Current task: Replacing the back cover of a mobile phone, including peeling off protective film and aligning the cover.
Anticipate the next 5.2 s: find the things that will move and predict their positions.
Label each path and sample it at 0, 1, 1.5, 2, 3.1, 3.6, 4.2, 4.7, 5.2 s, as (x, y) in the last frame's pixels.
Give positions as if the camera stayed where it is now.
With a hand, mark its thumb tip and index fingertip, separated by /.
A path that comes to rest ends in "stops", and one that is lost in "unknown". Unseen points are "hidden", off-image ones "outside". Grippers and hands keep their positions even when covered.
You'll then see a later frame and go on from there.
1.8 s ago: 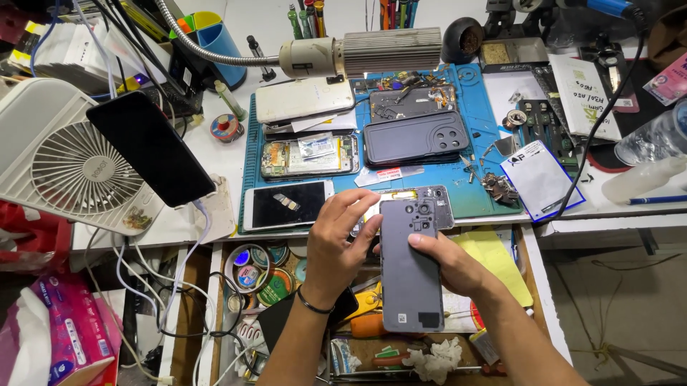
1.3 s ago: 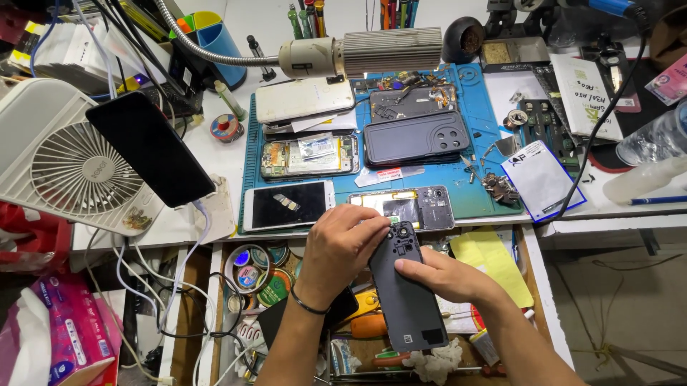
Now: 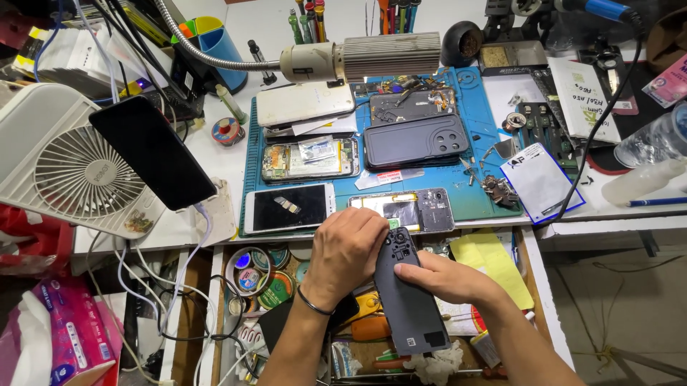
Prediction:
gold phone back cover with dark grey inner side: (408, 292) (410, 299) (400, 308) (404, 303) stops
left hand: (387, 227)/(385, 227) (373, 223)/(373, 230) (358, 229)/(356, 248) (383, 232)/(389, 211) (383, 241)/(380, 244) (384, 239)/(386, 241) stops
right hand: (396, 266)/(409, 297) (395, 270)/(412, 297) (390, 279)/(415, 303) (396, 276)/(407, 297) (396, 281)/(425, 300) stops

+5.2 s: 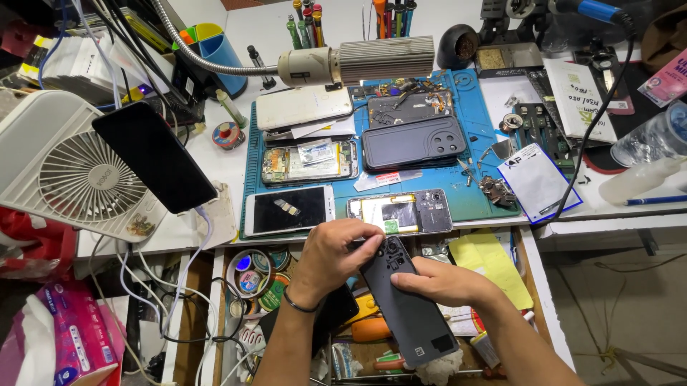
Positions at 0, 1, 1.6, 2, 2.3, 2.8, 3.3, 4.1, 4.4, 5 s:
gold phone back cover with dark grey inner side: (408, 302) (405, 296) (399, 292) (399, 291) (401, 294) (403, 296) (405, 295) (404, 293) stops
left hand: (380, 236)/(384, 239) (378, 228)/(380, 233) (368, 220)/(370, 212) (374, 224)/(383, 216) (383, 233)/(390, 230) (383, 239)/(381, 242) (382, 235)/(384, 240) (383, 235)/(385, 235) (381, 232)/(382, 235) (308, 212)/(321, 221)
right hand: (396, 277)/(425, 300) (397, 270)/(422, 295) (395, 269)/(394, 294) (397, 267)/(397, 294) (397, 274)/(414, 301) (388, 276)/(415, 305) (389, 274)/(417, 302) (396, 271)/(417, 298) (398, 267)/(418, 295) (397, 264)/(421, 293)

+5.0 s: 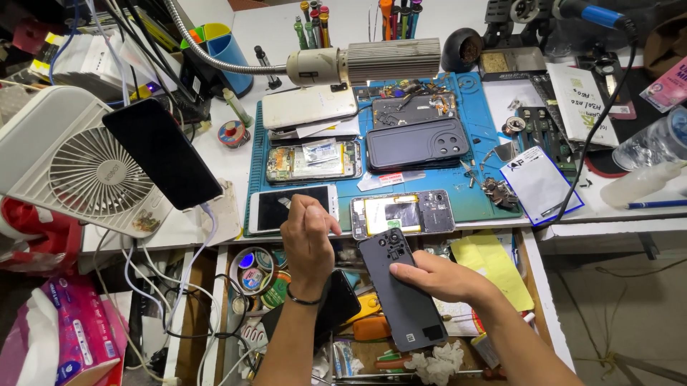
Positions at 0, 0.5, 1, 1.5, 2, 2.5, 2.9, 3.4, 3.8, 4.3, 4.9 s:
gold phone back cover with dark grey inner side: (404, 289) (398, 268) (437, 232) (432, 235) (418, 247) (425, 239) (417, 223) (421, 220) (415, 222) stops
SIM card tray: hidden hidden hidden hidden hidden hidden (418, 237) (410, 233) (404, 233) stops
left hand: (314, 209)/(326, 219) (454, 290)/(459, 282) (381, 218)/(396, 223) (397, 236)/(402, 230) (396, 229)/(397, 216) (383, 246)/(382, 240) (402, 250)/(407, 242) (398, 236)/(400, 223) (392, 234)/(395, 217) stops
right hand: (400, 264)/(423, 293) (401, 252)/(392, 249) (450, 209)/(438, 223) (441, 212)/(431, 225) (411, 226)/(404, 258) (446, 240)/(413, 223) (456, 222)/(405, 223) (445, 230)/(429, 253) (424, 244)/(408, 255) (414, 246)/(400, 232) (413, 240)/(400, 243)

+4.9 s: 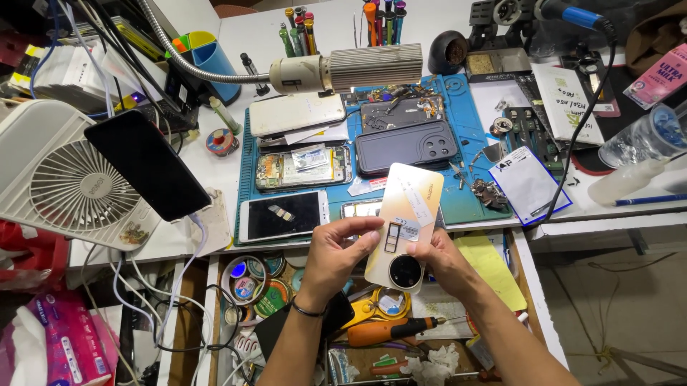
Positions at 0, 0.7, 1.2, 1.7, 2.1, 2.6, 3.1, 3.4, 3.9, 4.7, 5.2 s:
gold phone back cover with dark grey inner side: (405, 227) (405, 231) (402, 235) (405, 236) (404, 234) (407, 235) (414, 222) (422, 216) (413, 225) (414, 219) (415, 218)
SIM card tray: (392, 238) (392, 241) (389, 244) (390, 245) (390, 241) (391, 243) (392, 230) (397, 221) (389, 224) (386, 225) (384, 226)
left hand: (380, 234)/(383, 218) (380, 237)/(382, 217) (375, 238)/(379, 223) (376, 238)/(381, 224) (376, 238)/(379, 225) (377, 237)/(383, 226) (379, 228)/(381, 218) (397, 237)/(395, 232) (391, 234)/(388, 232) (379, 233)/(378, 235) (376, 236)/(376, 238)
right hand: (402, 243)/(388, 246) (399, 250)/(384, 239) (393, 255)/(383, 246) (397, 261)/(386, 246) (394, 253)/(381, 241) (395, 261)/(386, 245) (402, 250)/(388, 246) (406, 228)/(389, 233) (394, 251)/(391, 250) (399, 239)/(382, 230) (396, 241)/(388, 223)

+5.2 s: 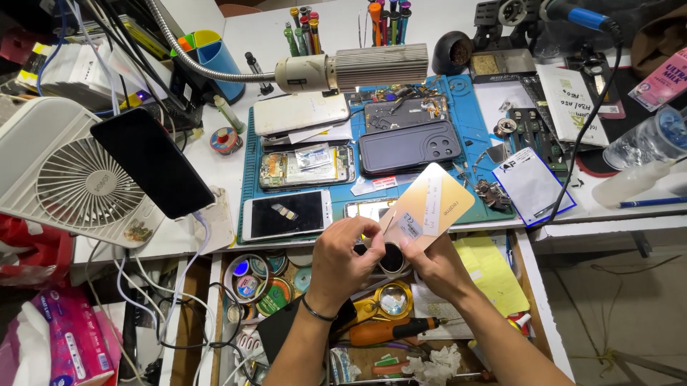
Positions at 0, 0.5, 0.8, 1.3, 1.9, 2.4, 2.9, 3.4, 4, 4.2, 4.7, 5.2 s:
gold phone back cover with dark grey inner side: (419, 218) (423, 216) (420, 218) (419, 217) (415, 217) (414, 219) (411, 220) (411, 220) (416, 217) (417, 220) (385, 246) (381, 291)
SIM card tray: (388, 225) (383, 218) (382, 221) (383, 223) (373, 217) (362, 213) (356, 210) (356, 211) (369, 222) (371, 227) (377, 246) (388, 275)
left hand: (380, 235)/(380, 237) (371, 229)/(381, 231) (379, 230)/(373, 223) (379, 229)/(377, 225) (370, 223)/(371, 223) (359, 215)/(359, 215) (354, 212)/(355, 214) (354, 214)/(353, 213) (364, 227)/(363, 221) (364, 230)/(365, 225) (371, 244)/(373, 241) (382, 272)/(382, 270)
right hand: (399, 240)/(392, 223) (396, 240)/(395, 220) (397, 241)/(395, 221) (396, 242)/(396, 222) (395, 238)/(388, 233) (395, 238)/(390, 243) (394, 241)/(391, 247) (394, 243)/(389, 244) (419, 223)/(440, 194) (425, 217)/(444, 190) (453, 230)/(438, 197) (403, 273)/(391, 253)

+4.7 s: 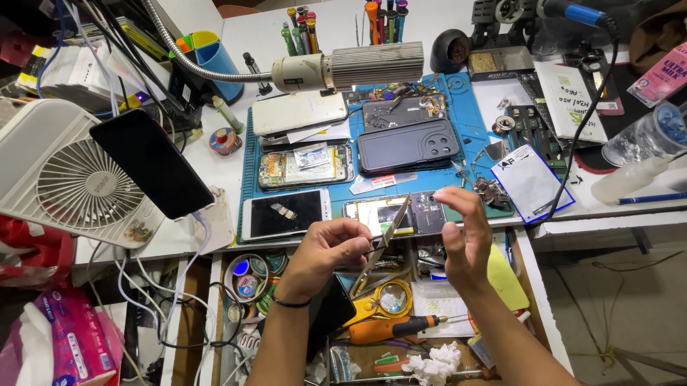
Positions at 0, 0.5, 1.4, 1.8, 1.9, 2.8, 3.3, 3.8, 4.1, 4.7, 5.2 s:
gold phone back cover with dark grey inner side: (383, 244) (380, 289) (369, 279) (377, 281) (377, 283) (383, 286) (385, 287) (385, 284) (384, 282) (378, 271) (409, 256)
SIM card tray: (376, 244) (387, 273) (389, 242) (390, 239) (391, 239) (389, 237) (352, 220) (335, 216) (325, 214) (306, 210) (306, 210)
left hand: (370, 243)/(372, 240) (380, 271)/(380, 269) (383, 243)/(387, 236) (382, 243)/(384, 231) (383, 243)/(382, 230) (390, 248)/(393, 232) (351, 209)/(356, 211) (306, 206)/(306, 202) (308, 200)/(306, 197) (373, 264)/(369, 256) (377, 227)/(371, 198)
right hand: (451, 228)/(436, 195) (401, 271)/(389, 251) (382, 251)/(380, 255) (380, 251)/(376, 253) (380, 251)/(377, 255) (384, 249)/(384, 258) (384, 249)/(380, 254) (384, 249)/(379, 252) (385, 248)/(380, 251) (392, 241)/(387, 244) (415, 216)/(411, 217)

